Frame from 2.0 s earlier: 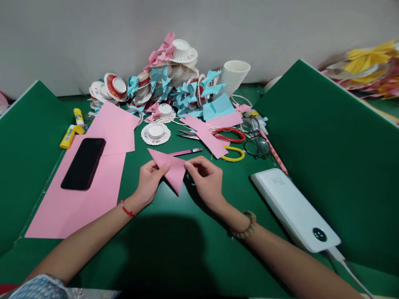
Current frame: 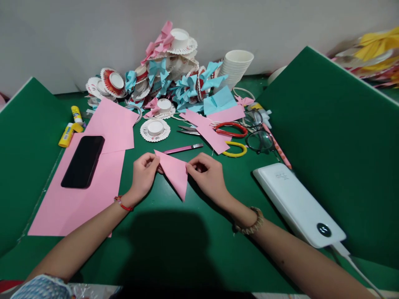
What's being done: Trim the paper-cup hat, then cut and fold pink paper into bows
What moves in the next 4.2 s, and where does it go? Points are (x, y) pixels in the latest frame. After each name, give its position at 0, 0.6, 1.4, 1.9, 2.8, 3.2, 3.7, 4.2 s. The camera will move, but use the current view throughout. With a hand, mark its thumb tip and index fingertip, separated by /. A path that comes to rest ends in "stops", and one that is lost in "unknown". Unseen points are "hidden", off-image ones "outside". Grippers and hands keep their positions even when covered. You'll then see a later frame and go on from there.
left hand: (162, 158)/(160, 165) (160, 153)/(153, 164) (154, 184)/(165, 172) (157, 191)/(171, 179) (165, 209)/(192, 201) (166, 198)/(174, 183) (161, 180)/(162, 172) (158, 189)/(164, 179)

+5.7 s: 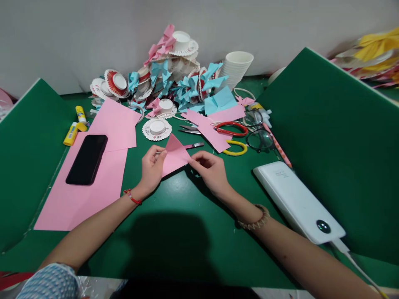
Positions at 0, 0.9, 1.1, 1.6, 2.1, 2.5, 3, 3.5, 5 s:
pink paper square: (174, 157) (190, 170) (191, 171) (191, 175) (191, 176) (190, 176) (189, 179) (185, 186) (175, 169)
left hand: (168, 150)/(166, 156) (183, 166)/(178, 172) (185, 167)/(180, 173) (186, 169)/(180, 175) (185, 168)/(180, 173) (184, 168)/(179, 172) (183, 173)/(179, 178) (177, 178)/(173, 180) (168, 163)/(166, 166)
right hand: (188, 160)/(191, 164) (183, 165)/(186, 165) (186, 162)/(189, 163) (200, 151)/(202, 151) (195, 152)/(197, 158) (200, 148)/(199, 142) (189, 164)/(197, 152) (190, 159)/(194, 155) (193, 164)/(192, 165)

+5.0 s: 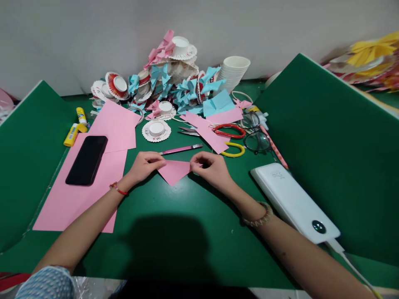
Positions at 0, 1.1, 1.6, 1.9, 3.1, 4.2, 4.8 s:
pink paper square: (174, 170) (185, 165) (177, 153) (180, 153) (178, 156) (166, 137) (176, 152)
left hand: (167, 164)/(165, 167) (178, 168)/(177, 153) (166, 155)/(156, 145) (170, 159)/(168, 151) (167, 160)/(171, 161) (150, 147)/(149, 160) (171, 163)/(173, 178)
right hand: (192, 165)/(191, 166) (180, 173)/(188, 173) (193, 154)/(204, 151) (189, 160)/(189, 149) (192, 159)/(190, 161) (198, 152)/(193, 155) (190, 160)/(194, 153)

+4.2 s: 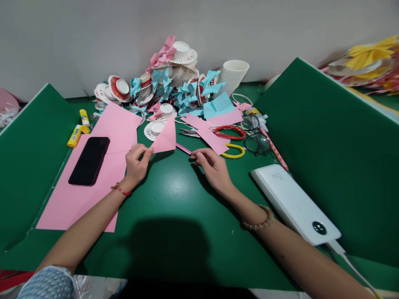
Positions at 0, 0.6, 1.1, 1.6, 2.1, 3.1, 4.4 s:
pink paper square: (167, 138) (177, 153) (176, 158) (185, 154) (188, 153) (181, 157) (181, 161)
left hand: (152, 148)/(150, 160) (173, 163)/(174, 178) (182, 174)/(183, 181) unknown
right hand: (198, 153)/(193, 156) (190, 160)/(195, 154) (185, 166)/(183, 158) (189, 163)/(195, 149) (191, 166)/(196, 141) (189, 163)/(191, 153) (187, 166)/(181, 165)

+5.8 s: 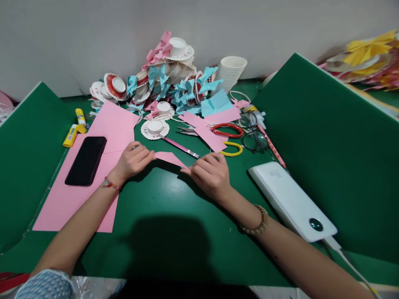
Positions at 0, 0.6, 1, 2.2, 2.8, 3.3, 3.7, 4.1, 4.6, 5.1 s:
pink paper square: (170, 158) (170, 150) (164, 141) (166, 154) (170, 149) (171, 158) (172, 153) (173, 165) (171, 154) (171, 157)
left hand: (154, 156)/(155, 159) (152, 155)/(139, 163) (162, 158)/(164, 169) (157, 154)/(157, 151) (159, 155)/(159, 158) (161, 158)/(156, 142) (162, 158)/(158, 150) (158, 156)/(157, 153) (167, 168)/(166, 147) (158, 156)/(156, 151)
right hand: (182, 169)/(194, 176) (188, 160)/(189, 156) (178, 162)/(182, 141) (182, 157)/(184, 150) (180, 156)/(180, 156) (185, 154)/(188, 153) (181, 159)/(184, 148) (181, 162)/(180, 153) (180, 161)/(182, 144) (181, 160)/(181, 153)

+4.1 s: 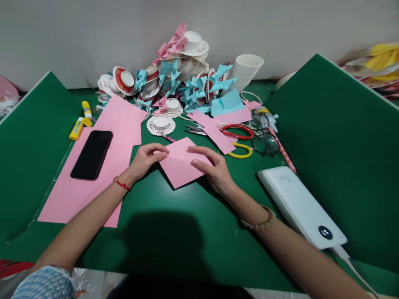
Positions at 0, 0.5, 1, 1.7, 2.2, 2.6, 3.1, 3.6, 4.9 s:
pink paper square: (182, 163) (181, 152) (180, 155) (186, 148) (179, 163) (181, 138) (198, 159) (205, 165) (195, 159)
left hand: (167, 153)/(166, 150) (176, 166)/(175, 145) (167, 153)/(164, 149) (166, 154)/(164, 153) (173, 164)/(177, 157) (177, 155)/(172, 146) (200, 166)/(215, 134) (196, 155)/(191, 144) (184, 140)/(177, 136)
right hand: (191, 161)/(190, 151) (190, 159)/(192, 142) (190, 159)/(190, 151) (193, 157)/(193, 155) (193, 161)/(183, 164) (196, 156)/(190, 162) (193, 143)/(197, 138) (203, 137)/(202, 143) (206, 135)/(204, 142)

